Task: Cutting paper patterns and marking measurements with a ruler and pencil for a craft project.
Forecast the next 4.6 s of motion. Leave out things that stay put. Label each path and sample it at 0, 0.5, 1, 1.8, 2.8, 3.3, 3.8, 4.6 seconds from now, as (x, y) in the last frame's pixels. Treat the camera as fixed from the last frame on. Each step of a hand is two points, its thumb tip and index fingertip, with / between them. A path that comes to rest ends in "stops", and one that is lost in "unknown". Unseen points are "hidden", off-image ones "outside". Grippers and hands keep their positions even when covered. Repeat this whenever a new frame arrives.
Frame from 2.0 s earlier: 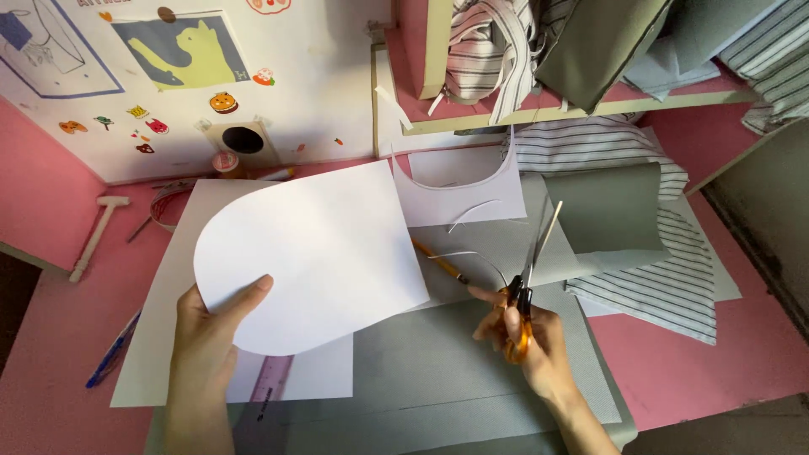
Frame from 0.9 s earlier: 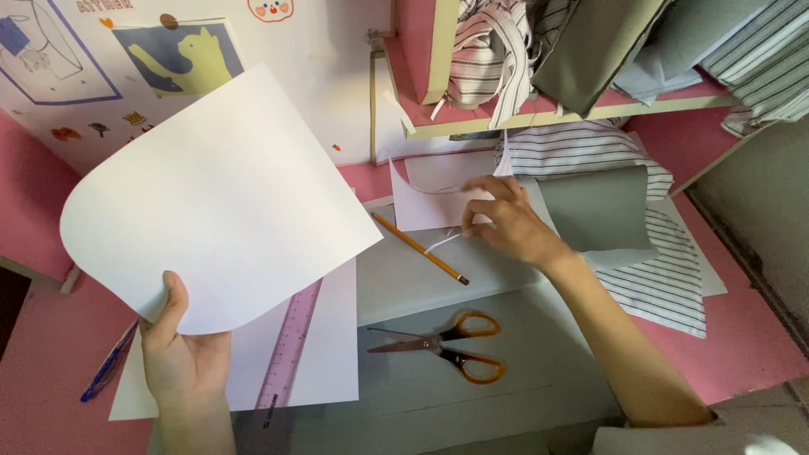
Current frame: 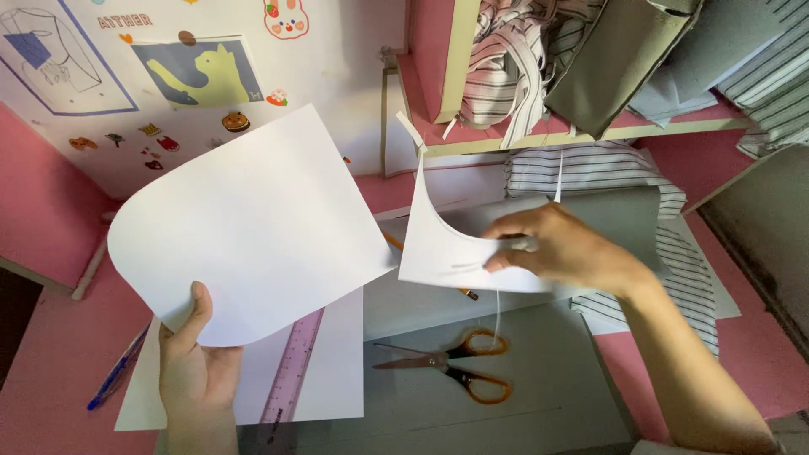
arch-shaped white paper pattern: (250, 229) (306, 270) (368, 303) (367, 311) stops
white paper offcuts: (470, 257) (581, 248) (532, 270) (432, 270) (482, 288) (413, 323) (417, 316) (451, 300)
left hand: (205, 289)/(187, 260) (254, 289)/(252, 279) (315, 300)/(256, 244) (423, 279)/(424, 294) (442, 286)/(478, 284) (387, 273)/(454, 276) (421, 278)/(443, 284) (451, 290)/(457, 286)
right hand: (490, 269)/(482, 256) (606, 238)/(589, 220) (579, 239)/(562, 249) (471, 237)/(454, 235) (507, 221)/(484, 273) (412, 288)/(373, 268) (416, 272)/(394, 235) (439, 317)/(420, 236)

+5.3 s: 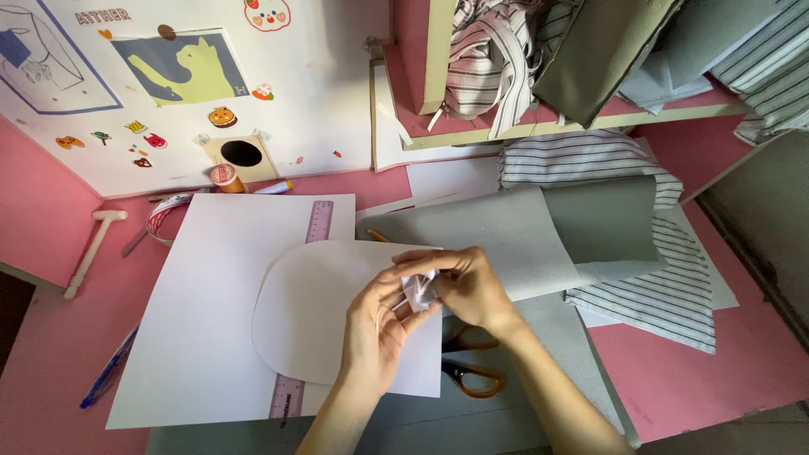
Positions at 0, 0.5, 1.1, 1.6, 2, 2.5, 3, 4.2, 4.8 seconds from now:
white paper offcuts: (420, 289) (414, 289) (396, 271) (450, 237) (426, 290) (447, 182) (450, 169) (434, 186) (434, 186)
left hand: (393, 280)/(408, 268) (403, 279)/(407, 265) (402, 280)/(399, 245) (382, 285)/(373, 267) (365, 323)/(373, 327) (391, 283)/(374, 256) (380, 273)/(380, 265) stops
right hand: (446, 294)/(398, 274) (425, 287)/(398, 240) (408, 270)/(390, 264) (456, 226)/(445, 233) (425, 283)/(409, 281) (442, 183)/(443, 177) (460, 167)/(463, 140) (596, 92)/(638, 62) (626, 86)/(627, 92)

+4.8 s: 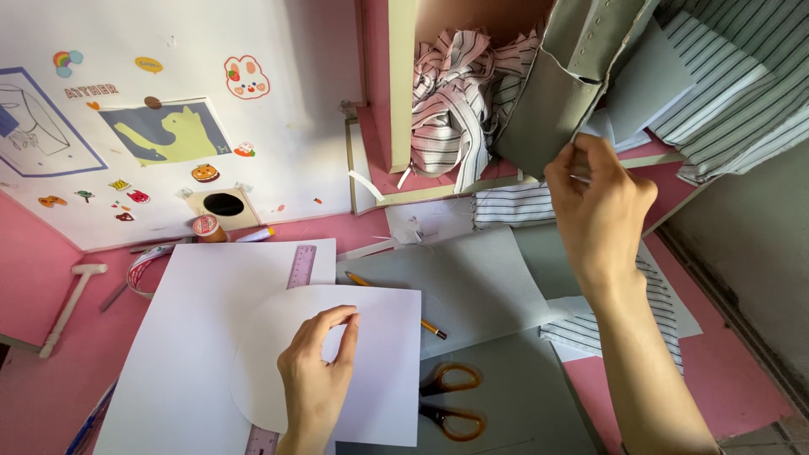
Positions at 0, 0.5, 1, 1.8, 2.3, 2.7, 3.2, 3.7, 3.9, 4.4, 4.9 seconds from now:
right hand: (568, 150)/(569, 156) (565, 150)/(566, 148) (452, 355)/(447, 330) (567, 152)/(570, 145) (564, 154)/(568, 147) (560, 162)/(570, 151) (563, 163)/(580, 151) (540, 186)/(552, 172) (544, 181)/(551, 172) (592, 258)/(591, 243) (579, 251)/(576, 237)

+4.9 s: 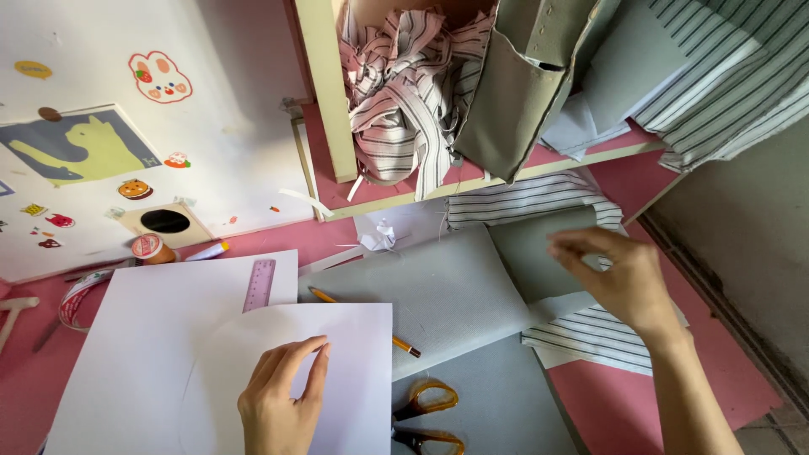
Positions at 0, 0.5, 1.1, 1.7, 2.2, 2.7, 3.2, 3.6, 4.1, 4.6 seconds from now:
arch-shaped white paper pattern: (298, 384) (298, 384) (301, 388) (316, 384) (359, 379) (379, 363) (413, 285) (383, 293) (369, 299) (332, 332)
yellow pencil: (398, 341) (398, 341) (398, 341) (400, 289) (428, 297) hidden hidden hidden hidden (373, 333)
large white paper sheet: (177, 364) (177, 364) (177, 364) (177, 364) (177, 364) (177, 364) (214, 373) (251, 373) (156, 341) (84, 383)
pink transparent ruler: (259, 286) (259, 286) (259, 286) (259, 286) (259, 286) (259, 286) (259, 286) (282, 377) outside hidden
left hand: (320, 347)/(325, 343) (316, 348)/(318, 344) (361, 377)/(310, 329) (304, 371)/(209, 332) (253, 356)/(242, 325) (224, 348)/(228, 330) (131, 427)/(30, 412) (119, 434)/(128, 436) outside outside
right hand: (557, 254)/(553, 239) (523, 119)/(565, 63) (417, 357)/(416, 327) (461, 301)/(460, 294) (468, 291)/(464, 284) (439, 327)/(436, 332) (478, 283)/(475, 273) (435, 323)/(445, 296) (426, 323)/(431, 298) (402, 354)/(406, 330)

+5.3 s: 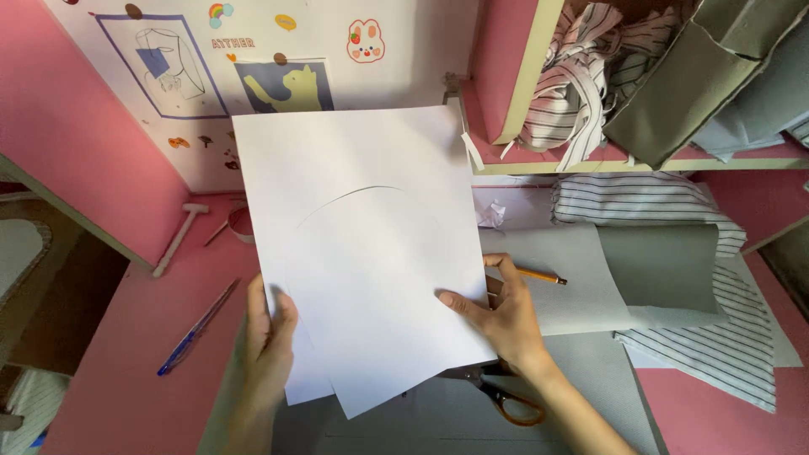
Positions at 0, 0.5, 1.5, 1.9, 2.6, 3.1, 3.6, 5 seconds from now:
arch-shaped white paper pattern: (383, 293) (375, 284) (362, 302) (342, 301) (375, 289) (355, 293) (340, 280) (350, 281)
large white paper sheet: (364, 240) (347, 233) (213, 300) (220, 308) (359, 274) (387, 266) stops
left hand: (281, 293)/(286, 269) (291, 291)/(285, 268) (236, 348)/(272, 302) (322, 439)/(317, 406) (312, 335)/(258, 272) (306, 319)/(256, 273) (284, 305)/(267, 265) (295, 304)/(288, 260)
right hand: (442, 297)/(472, 274) (447, 306)/(456, 279) (442, 295)/(449, 301) (416, 301)/(420, 300) (450, 270)/(463, 260) (438, 269)/(448, 273) (417, 275)/(429, 250) (423, 278)/(432, 262)

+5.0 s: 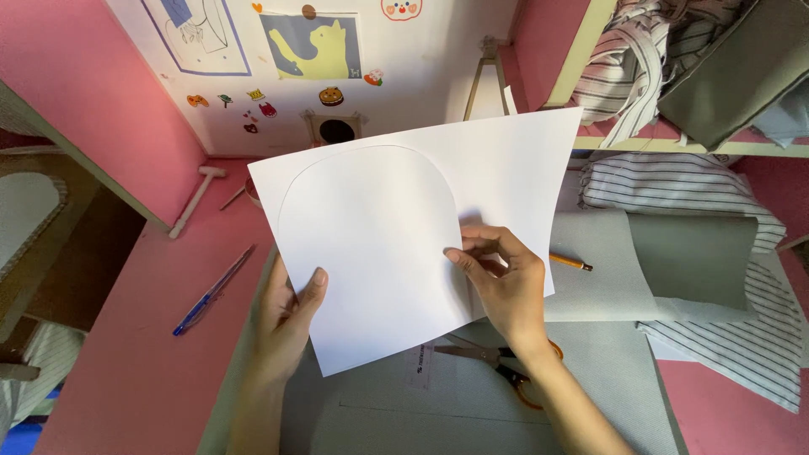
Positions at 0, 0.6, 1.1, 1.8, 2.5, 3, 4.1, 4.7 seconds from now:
right hand: (452, 255)/(463, 238) (452, 255)/(463, 237) (452, 255)/(463, 236) (451, 254)/(463, 236) (449, 257)/(460, 237) (450, 255)/(460, 238) (467, 244)/(475, 226) (451, 257)/(459, 237)

